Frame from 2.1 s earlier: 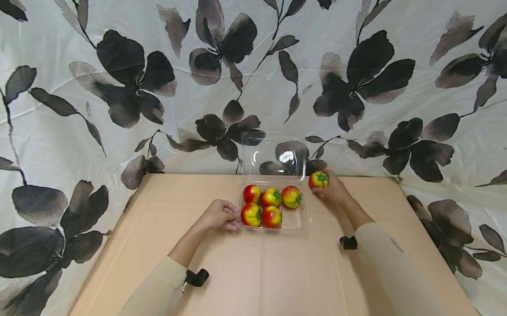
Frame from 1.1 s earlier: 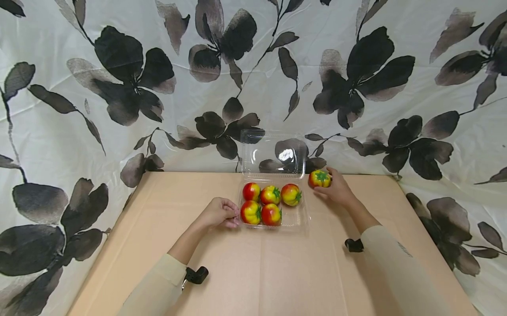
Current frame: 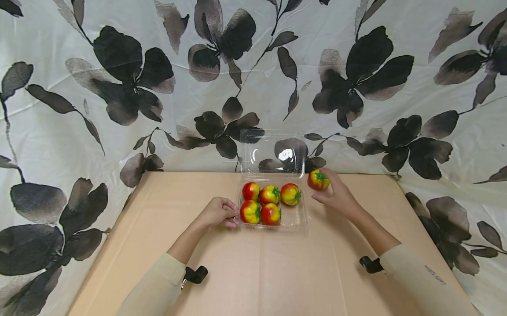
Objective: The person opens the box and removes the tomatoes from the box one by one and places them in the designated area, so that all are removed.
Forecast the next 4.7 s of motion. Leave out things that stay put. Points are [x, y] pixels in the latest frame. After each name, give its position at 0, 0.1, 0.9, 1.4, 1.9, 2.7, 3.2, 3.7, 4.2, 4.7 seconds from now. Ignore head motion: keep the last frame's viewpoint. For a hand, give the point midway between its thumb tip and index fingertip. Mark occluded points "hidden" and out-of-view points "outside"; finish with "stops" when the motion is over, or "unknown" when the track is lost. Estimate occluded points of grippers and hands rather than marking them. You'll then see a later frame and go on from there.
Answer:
red and yellow tomato: [291, 194] [291, 194] [291, 194] [290, 194] [289, 194] [290, 195] [290, 195] [292, 192] [296, 188] [304, 189]
right hand: [315, 183] [312, 185] [291, 194] [286, 195] [285, 195] [285, 197] [285, 197] [287, 194] [290, 189] [298, 189]

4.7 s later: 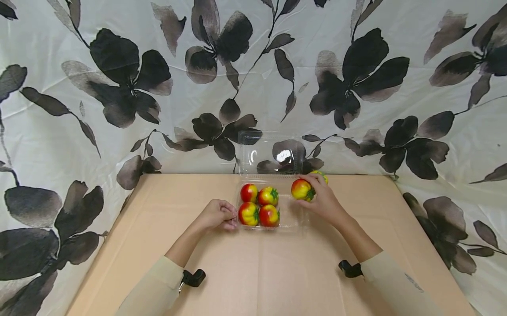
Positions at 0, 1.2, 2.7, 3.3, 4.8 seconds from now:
red and yellow tomato: [302, 190] [326, 186] [344, 180] [343, 181] [340, 180]
right hand: [296, 190] [322, 185] [345, 178] stops

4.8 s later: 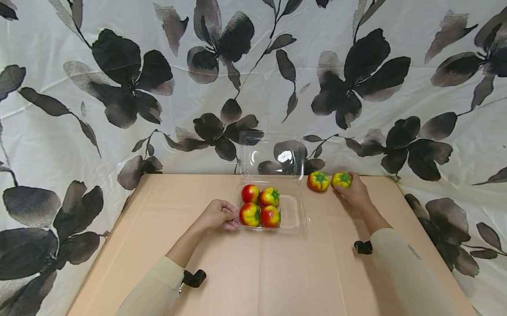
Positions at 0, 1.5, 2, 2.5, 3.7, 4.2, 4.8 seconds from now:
right hand: [344, 180] [348, 180] [342, 180] [327, 187] [284, 207] [275, 213] [269, 216]

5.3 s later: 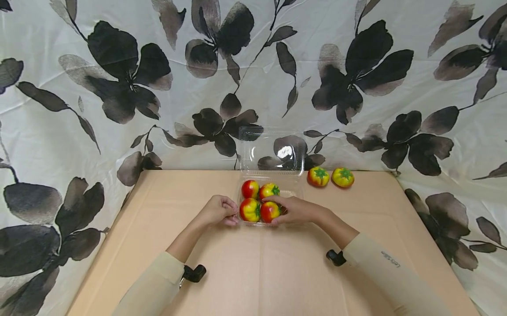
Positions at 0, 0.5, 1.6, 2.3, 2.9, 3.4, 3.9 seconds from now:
red and yellow tomato: [270, 212] [270, 212] [273, 209] [278, 208] [287, 204] [297, 200] [313, 193]
right hand: [266, 214] [266, 213] [269, 209] [273, 211] [281, 205] [291, 202] [305, 193]

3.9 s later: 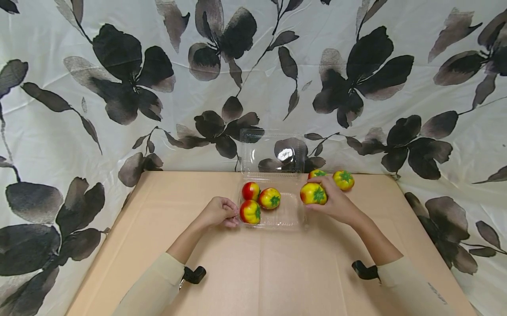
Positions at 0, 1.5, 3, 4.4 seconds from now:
red and yellow tomato: [314, 195] [364, 173] [374, 178] [368, 180]
right hand: [306, 195] [362, 170] [377, 175] [373, 178]

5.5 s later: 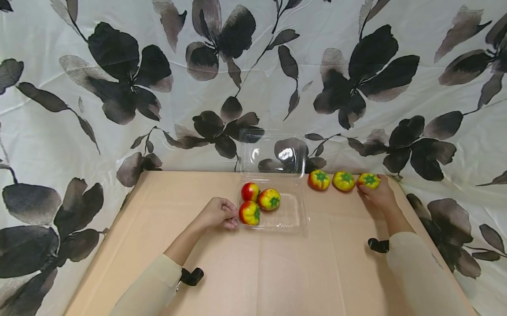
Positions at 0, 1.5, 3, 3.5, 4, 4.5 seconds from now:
right hand: [373, 180] [366, 179] [288, 197] [273, 199] [267, 201] [265, 201]

